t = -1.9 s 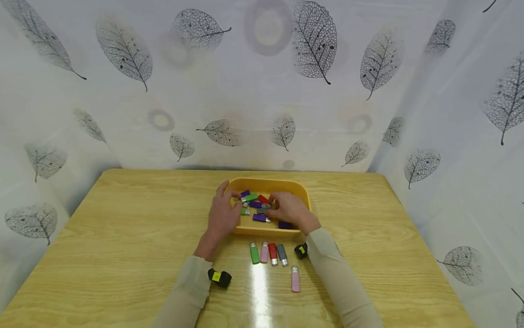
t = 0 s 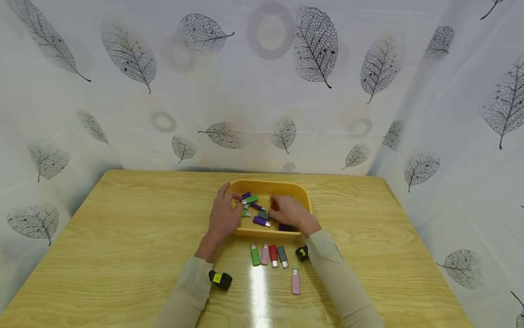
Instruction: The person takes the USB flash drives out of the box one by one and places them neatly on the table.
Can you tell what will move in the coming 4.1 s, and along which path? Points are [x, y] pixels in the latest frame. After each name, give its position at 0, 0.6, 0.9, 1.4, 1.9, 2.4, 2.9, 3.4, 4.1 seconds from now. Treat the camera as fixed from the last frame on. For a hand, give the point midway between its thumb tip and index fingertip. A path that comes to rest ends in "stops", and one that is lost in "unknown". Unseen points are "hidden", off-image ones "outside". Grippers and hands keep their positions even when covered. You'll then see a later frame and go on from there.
red USB flash drive: [272, 205] [277, 206] [278, 205] [278, 205] [278, 205] [277, 204] [282, 204] [282, 214] [271, 241]
right hand: [269, 210] [273, 210] [273, 210] [273, 208] [271, 207] [272, 208] [278, 208] [278, 220] [268, 246]

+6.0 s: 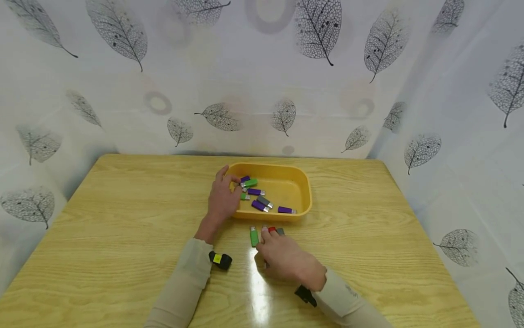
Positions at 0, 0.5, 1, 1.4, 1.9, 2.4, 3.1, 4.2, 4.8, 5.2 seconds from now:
purple USB flash drive: [255, 192] [255, 192] [255, 192] [255, 192] [255, 192] [255, 192] [261, 193] [269, 193] stops
right hand: [260, 259] [264, 248] [271, 228] [275, 211] [273, 185] [269, 193] [267, 196] [267, 198] [269, 195] [270, 195]

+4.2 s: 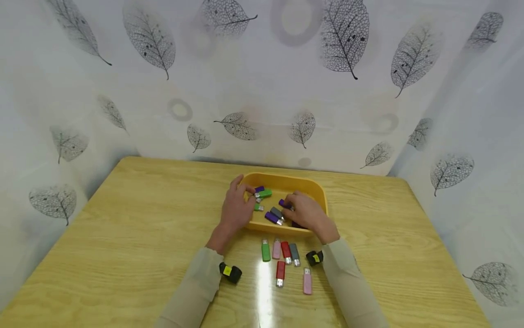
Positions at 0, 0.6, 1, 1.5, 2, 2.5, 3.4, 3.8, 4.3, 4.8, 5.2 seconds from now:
purple USB flash drive: [285, 204] [286, 205] [287, 206] [289, 206] [292, 208] [293, 208] [293, 206] [292, 200] [279, 217] [263, 240] [254, 264]
right hand: [282, 209] [284, 206] [286, 206] [286, 209] [286, 211] [288, 208] [289, 207] [286, 202] [272, 225] [260, 246] [252, 268]

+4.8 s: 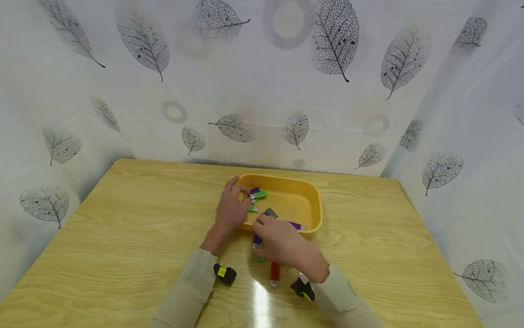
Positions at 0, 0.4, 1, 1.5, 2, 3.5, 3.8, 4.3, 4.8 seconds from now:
purple USB flash drive: [257, 241] [249, 265] [248, 269] [249, 269] [251, 269] stops
right hand: [254, 246] [247, 269] [245, 270] [245, 270] [247, 270] [269, 209] [269, 212] stops

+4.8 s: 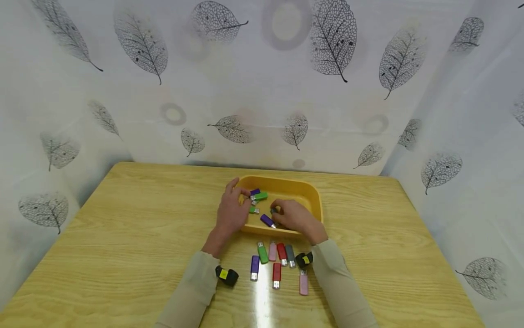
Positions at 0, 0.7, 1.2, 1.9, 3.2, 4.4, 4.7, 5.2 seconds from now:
gray USB flash drive: [273, 212] [279, 210] [278, 210] [278, 212] [266, 222] [246, 254] stops
right hand: [270, 213] [273, 212] [273, 214] [274, 217] [266, 232] [247, 263] [249, 264] [259, 225]

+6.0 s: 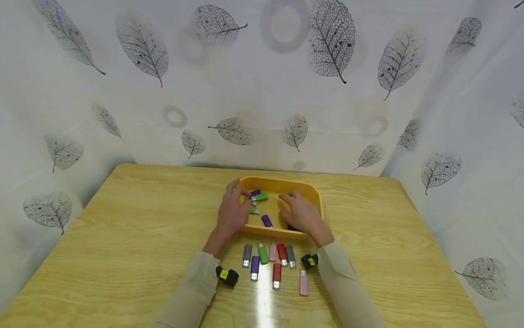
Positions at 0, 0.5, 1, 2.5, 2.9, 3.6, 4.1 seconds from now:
purple USB flash drive: [267, 221] [267, 221] [267, 221] [267, 221] [267, 221] [268, 222] [276, 212]
right hand: [279, 205] [280, 212] [280, 212] [271, 214] [268, 217] [269, 222] [275, 217]

